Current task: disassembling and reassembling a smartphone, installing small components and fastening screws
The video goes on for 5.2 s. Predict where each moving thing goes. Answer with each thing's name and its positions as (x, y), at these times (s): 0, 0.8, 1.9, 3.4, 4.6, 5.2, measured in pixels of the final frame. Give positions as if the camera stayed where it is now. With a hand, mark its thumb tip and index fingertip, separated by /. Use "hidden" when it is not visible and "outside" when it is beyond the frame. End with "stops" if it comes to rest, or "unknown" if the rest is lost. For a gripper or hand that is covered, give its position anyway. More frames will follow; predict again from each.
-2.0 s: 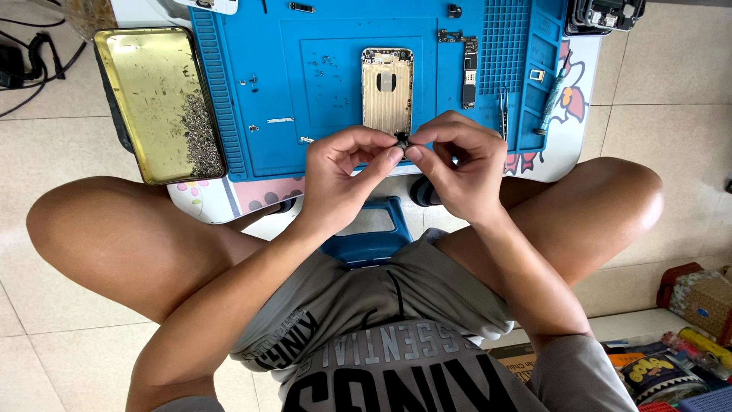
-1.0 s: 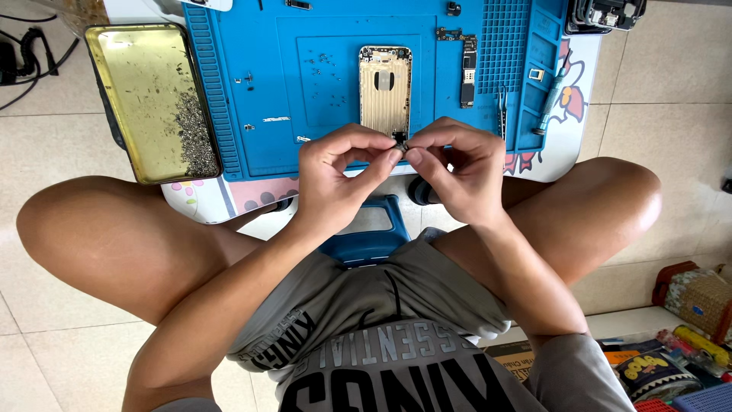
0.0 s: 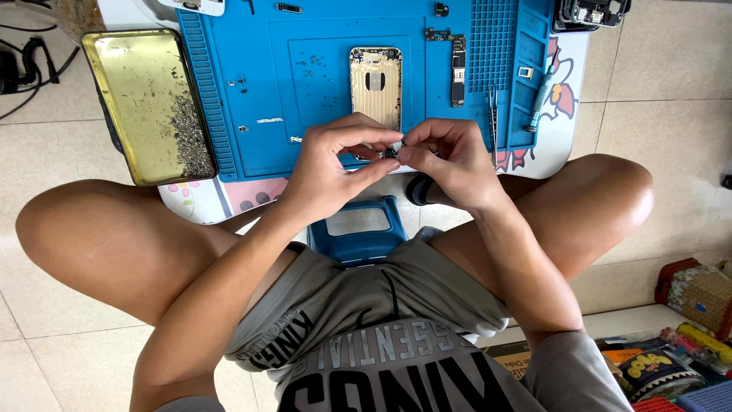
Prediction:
small black and silver phone component: (392, 150) (391, 149) (368, 152) (354, 153) stops
left hand: (400, 164)/(404, 138) (384, 154)/(397, 137) (362, 153)/(372, 143) (349, 155)/(354, 144) (350, 159)/(349, 144) (352, 161)/(351, 146)
right hand: (399, 151)/(399, 148) (396, 155)/(394, 133) (378, 148)/(370, 147) (364, 153)/(360, 153) (361, 168)/(361, 150) (364, 162)/(359, 153)

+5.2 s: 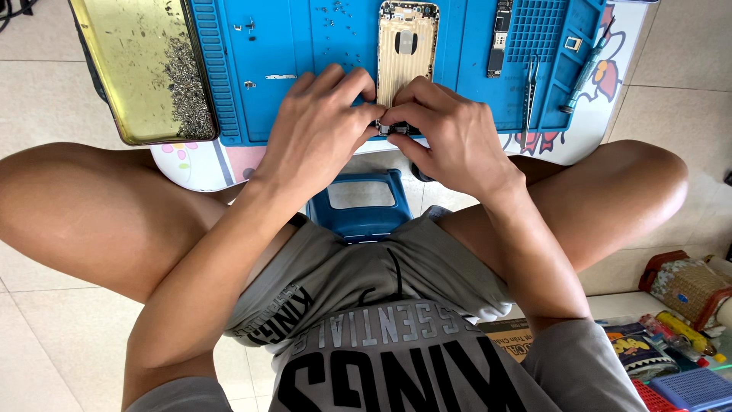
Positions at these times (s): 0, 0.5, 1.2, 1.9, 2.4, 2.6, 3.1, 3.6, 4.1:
left hand: (374, 131)/(375, 113) (373, 129)/(371, 116) (376, 122)/(371, 117) (366, 119)/(372, 118) (367, 125)/(374, 120) (368, 114)/(371, 117) (358, 124)/(355, 118) (346, 107)/(354, 114) (359, 111)/(352, 110)
right hand: (390, 132)/(386, 122) (387, 131)/(390, 121) (386, 139)/(395, 124) (384, 136)/(400, 123) (394, 132)/(405, 127) (388, 131)/(403, 127) (391, 128)/(392, 118) stops

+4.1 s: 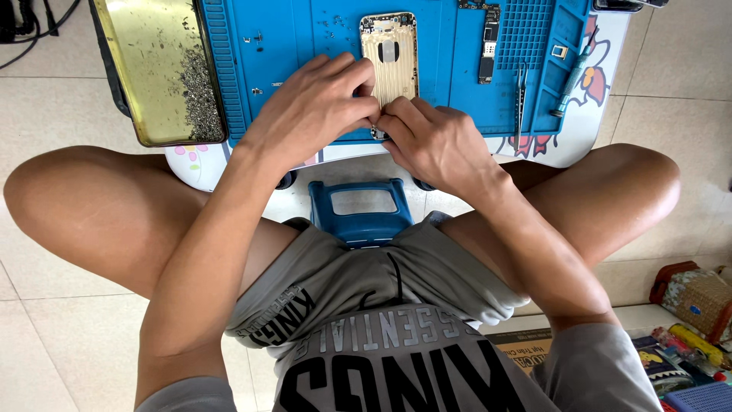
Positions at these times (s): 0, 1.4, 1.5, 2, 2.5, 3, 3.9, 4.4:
teal precision screwdriver: (571, 81) (571, 81) (571, 81) (571, 81) (571, 81) (593, 79) (639, 73) (551, 140)
left hand: (357, 116)/(350, 115) (372, 135)/(364, 135) (371, 137)/(364, 135) (374, 140)/(369, 136) (373, 139)/(366, 135) (379, 144)/(378, 128) (386, 137)/(381, 124) (379, 139)/(376, 134)
right hand: (381, 134)/(384, 121) (387, 132)/(396, 135) (387, 132)/(396, 136) (390, 136)/(399, 134) (387, 133)/(395, 139) (512, 70)/(513, 72) (640, 93)/(656, 79) (570, 141)/(546, 131)

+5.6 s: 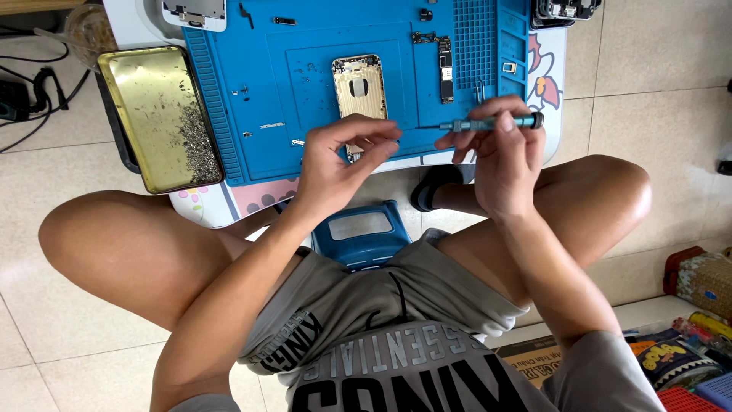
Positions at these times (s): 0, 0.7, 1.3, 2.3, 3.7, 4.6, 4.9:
teal precision screwdriver: (484, 124) (447, 103) (444, 101) (460, 120) (457, 121) (452, 117) (452, 116)
left hand: (399, 146)/(401, 128) (391, 122)/(390, 99) (388, 120)/(388, 104) (393, 134)/(396, 123) stops
right hand: (510, 121)/(477, 117) (440, 101)/(425, 101) (439, 97)/(427, 100) (451, 113)/(437, 117) (451, 115)/(437, 121) (446, 113)/(434, 116) (444, 111)/(432, 114)

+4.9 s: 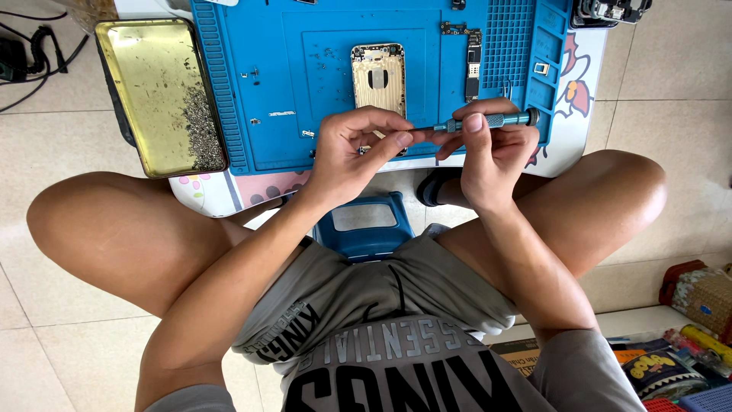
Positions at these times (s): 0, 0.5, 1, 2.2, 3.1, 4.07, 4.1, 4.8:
teal precision screwdriver: (480, 122) (480, 121) (478, 119) (484, 117) (475, 143) (423, 160) stops
left hand: (413, 136)/(415, 125) (411, 136)/(414, 125) (415, 140)/(412, 120) (416, 136)/(411, 108) (378, 165)/(377, 160) stops
right hand: (473, 116)/(458, 117) (473, 114)/(455, 118) (470, 113)/(454, 115) (481, 110)/(461, 111) (464, 145)/(465, 132) (415, 165)/(444, 147) (415, 166)/(443, 147) (413, 163)/(439, 145)

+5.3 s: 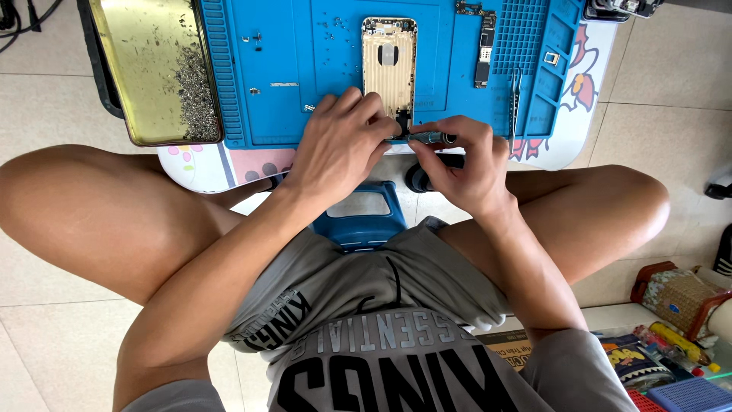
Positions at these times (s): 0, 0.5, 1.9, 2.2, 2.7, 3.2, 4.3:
right hand: (415, 139)/(445, 123) (418, 140)/(429, 143) (408, 145)/(432, 158) (409, 151)/(425, 160) (405, 149)/(411, 142) (416, 144)/(424, 147) (405, 148)/(414, 158)

